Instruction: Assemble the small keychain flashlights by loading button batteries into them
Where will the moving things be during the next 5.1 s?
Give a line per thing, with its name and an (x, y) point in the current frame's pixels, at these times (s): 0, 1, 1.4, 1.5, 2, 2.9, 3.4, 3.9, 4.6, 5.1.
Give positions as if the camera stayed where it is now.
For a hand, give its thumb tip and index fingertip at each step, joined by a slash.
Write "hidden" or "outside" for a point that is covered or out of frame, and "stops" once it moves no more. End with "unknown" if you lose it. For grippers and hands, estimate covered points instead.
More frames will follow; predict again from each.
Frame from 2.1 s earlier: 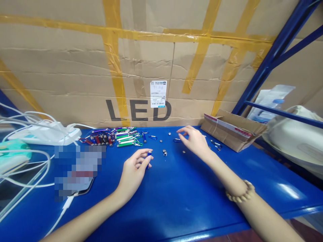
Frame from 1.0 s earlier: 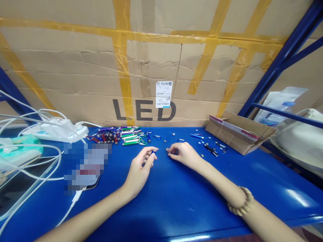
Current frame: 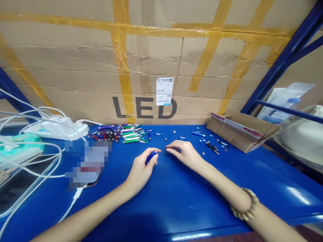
blue flashlight body: (150, 157) (150, 157) (152, 160) (154, 160) (156, 160) (160, 167) (160, 165) (154, 161) (157, 161) (157, 161)
silver flashlight end cap: (173, 146) (182, 148) (169, 152) (164, 155) (160, 157) (163, 165) (162, 162) (158, 155) stops
left hand: (158, 154)/(161, 152) (158, 155)/(160, 153) (161, 159)/(161, 157) (161, 159)/(162, 160) (161, 160)/(166, 163) (160, 167)/(165, 164) (162, 165)/(169, 165) (160, 159)/(164, 161) (164, 158)/(165, 166) (164, 158)/(166, 166)
right hand: (168, 147)/(165, 148) (184, 151)/(178, 150) (170, 153)/(171, 152) (166, 155)/(166, 153) (162, 157)/(162, 158) (163, 170)/(167, 180) (163, 162)/(167, 176) (174, 142)/(174, 145) (181, 143)/(179, 139) (182, 143)/(181, 141)

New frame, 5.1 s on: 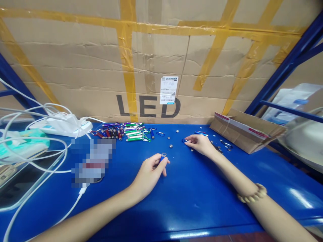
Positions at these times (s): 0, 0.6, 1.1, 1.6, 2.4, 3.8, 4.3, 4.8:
blue flashlight body: (161, 159) (151, 156) (153, 157) (150, 155) (151, 160) (152, 156) stops
silver flashlight end cap: (164, 155) (151, 147) (153, 148) (149, 147) (152, 153) (154, 149) stops
blue carabiner clip: (186, 141) (170, 157) (172, 149) (170, 155) (169, 156) (166, 163) (169, 164) (172, 151)
left hand: (169, 157)/(170, 165) (163, 151)/(157, 157) (163, 152)/(157, 159) (161, 151)/(154, 158) (158, 154)/(155, 161) (160, 154)/(155, 158) (161, 155)/(158, 160) (161, 153)/(159, 158)
right hand: (185, 142)/(185, 141) (167, 160)/(165, 157) (170, 152)/(160, 147) (166, 161)/(159, 153) (168, 163)/(164, 158) (162, 169)/(161, 170) (161, 167)/(167, 176) (170, 154)/(172, 164)

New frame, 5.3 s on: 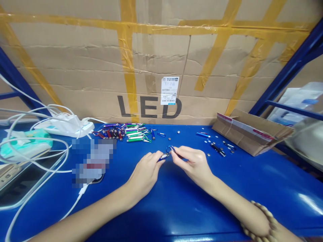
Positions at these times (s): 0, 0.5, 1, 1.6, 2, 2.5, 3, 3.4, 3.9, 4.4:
blue flashlight body: (160, 159) (153, 148) (153, 146) (153, 149) (156, 152) (158, 159) (162, 162) (166, 169) (162, 168) (160, 167)
silver flashlight end cap: (166, 155) (157, 176) (157, 176) (157, 171) (165, 155) (164, 156) (168, 162) (171, 168) (168, 162) (167, 163)
left hand: (162, 159)/(164, 162) (155, 150)/(156, 152) (154, 146)/(156, 156) (156, 149)/(160, 152) (160, 151)/(162, 157) (164, 157)/(168, 158) (164, 163)/(168, 163) (166, 168)/(168, 166) (166, 167)/(171, 164) (167, 165)/(169, 162)
right hand: (173, 153)/(170, 159) (167, 156)/(171, 166) (169, 154)/(165, 151) (157, 174)/(155, 170) (168, 151)/(163, 154) (170, 155)/(163, 154) (167, 159)/(171, 167) (171, 164)/(176, 175) (168, 153)/(174, 169) (168, 157)/(174, 170)

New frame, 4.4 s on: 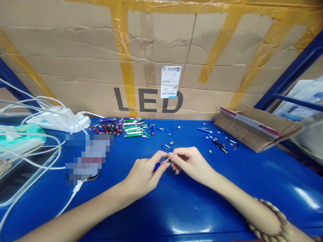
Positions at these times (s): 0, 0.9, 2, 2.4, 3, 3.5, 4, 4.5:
blue flashlight body: (158, 165) (158, 170) (160, 162) (162, 163) (162, 161) (158, 159) (164, 166) (163, 160)
left hand: (166, 162)/(168, 160) (171, 171)/(169, 157) (165, 166)/(167, 161) (165, 164)/(169, 162) (165, 161)/(169, 158) (165, 159)/(168, 161) (165, 166)/(162, 176) (165, 160)/(162, 166)
right hand: (167, 154)/(174, 168) (172, 165)/(174, 176) (169, 156)/(174, 174) (168, 160)/(175, 178) (168, 155)/(177, 168) (171, 159)/(171, 164) (169, 167)/(176, 179) (168, 155)/(175, 169)

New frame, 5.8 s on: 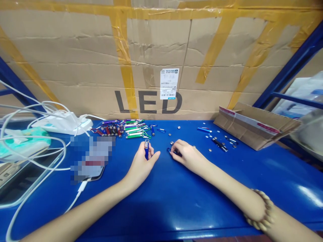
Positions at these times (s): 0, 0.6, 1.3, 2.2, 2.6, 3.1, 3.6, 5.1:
blue flashlight body: (147, 153) (151, 155) (152, 156) (159, 155) (161, 157) (152, 149) (143, 140) (151, 127)
silver flashlight end cap: (147, 143) (152, 147) (154, 149) (163, 152) (165, 154) (156, 144) hidden hidden
blue carabiner clip: (171, 151) (166, 162) (165, 165) (171, 148) (168, 150) (160, 146) (147, 143) (157, 131)
left hand: (159, 150)/(153, 150) (164, 151)/(156, 155) (162, 153)/(155, 159) (162, 156)/(164, 158) (162, 157)/(165, 157) (157, 149)/(159, 146) (144, 142)/(146, 141) (159, 127)/(160, 122)
right hand: (172, 152)/(172, 154) (166, 162)/(165, 161) (164, 169)/(165, 173) (174, 151)/(172, 155) (172, 153)/(170, 158) (171, 151)/(165, 147) (175, 146)/(170, 144) (205, 132)/(201, 131)

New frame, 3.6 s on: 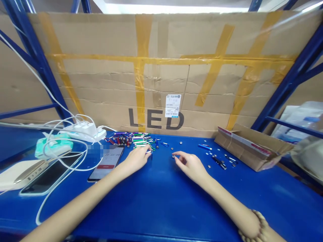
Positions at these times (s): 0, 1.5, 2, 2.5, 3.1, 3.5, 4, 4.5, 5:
blue flashlight body: (149, 151) (156, 139) hidden hidden (137, 151) stops
blue carabiner clip: (152, 154) (161, 144) hidden hidden (149, 151) stops
black flashlight body: (219, 162) (219, 162) (219, 162) (219, 162) (209, 150) (173, 172) (162, 154) (159, 160) (165, 169)
silver button battery: (194, 161) (194, 161) (194, 161) (194, 161) (194, 161) (194, 161) (194, 161) (194, 161) (188, 163)
left hand: (150, 152)/(152, 151) (163, 140)/(165, 136) (159, 137)/(155, 136) (162, 143)/(162, 139) (173, 161)/(174, 156) (169, 174)/(168, 172) (165, 159)/(166, 161) (163, 155)/(165, 167) (173, 168)/(173, 174)
right hand: (176, 158)/(172, 156) (204, 148)/(201, 147) (202, 149)/(198, 149) (218, 147)/(215, 146) (209, 155)/(207, 153) (172, 176)/(169, 171) (187, 161)/(187, 154) (198, 165)/(195, 159) (188, 162)/(188, 163)

